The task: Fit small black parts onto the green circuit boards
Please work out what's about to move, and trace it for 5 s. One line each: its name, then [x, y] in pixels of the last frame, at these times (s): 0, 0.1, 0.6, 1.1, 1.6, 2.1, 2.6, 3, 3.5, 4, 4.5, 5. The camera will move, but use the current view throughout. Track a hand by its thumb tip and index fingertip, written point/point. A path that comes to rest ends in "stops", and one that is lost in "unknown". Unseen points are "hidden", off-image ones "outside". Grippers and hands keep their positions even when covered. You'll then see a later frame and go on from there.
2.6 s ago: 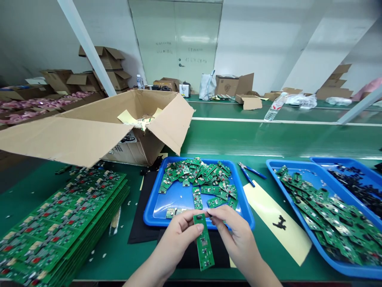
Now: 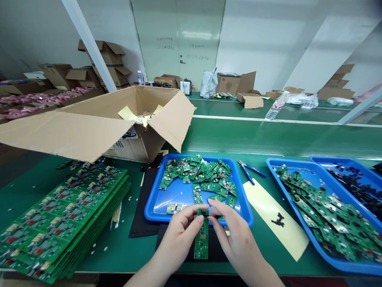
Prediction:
green circuit board: [202, 234] [202, 234] [200, 233] [197, 240] [197, 246] [206, 223] [203, 223] [201, 221] [201, 222] [201, 223] [200, 223] [195, 234]
small black part: [204, 213] [204, 213] [204, 211] [205, 219] [206, 225] [209, 217] hidden hidden hidden hidden [201, 214] [202, 216]
left hand: [205, 215]/[210, 209] [205, 215]/[210, 210] [203, 212]/[210, 212] [206, 221]/[198, 233] [207, 223]/[207, 236] [208, 225]/[216, 228] [200, 228]/[204, 206] [197, 224]/[202, 207] [193, 226]/[200, 210] [200, 230]/[204, 209] [197, 216]/[208, 206] [200, 216]/[207, 226]
right hand: [215, 218]/[208, 204] [214, 218]/[208, 204] [215, 215]/[206, 202] [213, 219]/[203, 214] [220, 214]/[211, 199] [212, 216]/[207, 221] [214, 220]/[203, 214] [209, 226]/[204, 221] [207, 225]/[207, 232] [205, 222]/[203, 219] [208, 219]/[204, 221] [211, 219]/[204, 219]

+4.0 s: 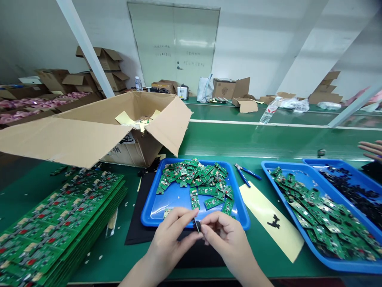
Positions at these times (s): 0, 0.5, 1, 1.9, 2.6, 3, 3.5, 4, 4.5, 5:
green circuit board: [198, 227] [196, 228] [191, 239] [200, 228] [202, 227] [202, 226] [202, 220] [203, 230] stops
left hand: [197, 234]/[200, 213] [194, 220]/[204, 209] [196, 220]/[204, 230] [201, 237]/[207, 219] [200, 225]/[205, 242] [199, 228]/[209, 217] [197, 224]/[208, 208] [197, 235]/[206, 219] [188, 233]/[202, 226] [189, 231]/[198, 226]
right hand: [201, 226]/[200, 223] [205, 223]/[201, 225] [208, 222]/[201, 223] [210, 224]/[205, 230] [209, 220]/[208, 232] [205, 222]/[202, 227] [206, 232]/[203, 214] [210, 230]/[208, 242] [207, 233]/[209, 247] [204, 231]/[210, 242]

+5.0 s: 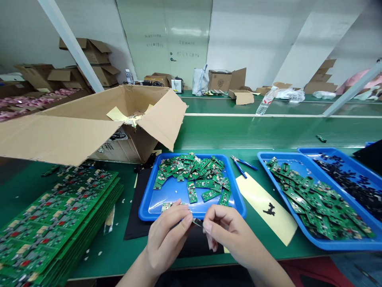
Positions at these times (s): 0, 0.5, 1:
green circuit board: [198, 223] [196, 222] [194, 236]
left hand: [186, 224]/[193, 219] [195, 228]/[196, 214] [189, 222]/[193, 198]
right hand: [200, 224]/[206, 233] [201, 223]/[206, 235] [204, 219]/[200, 208]

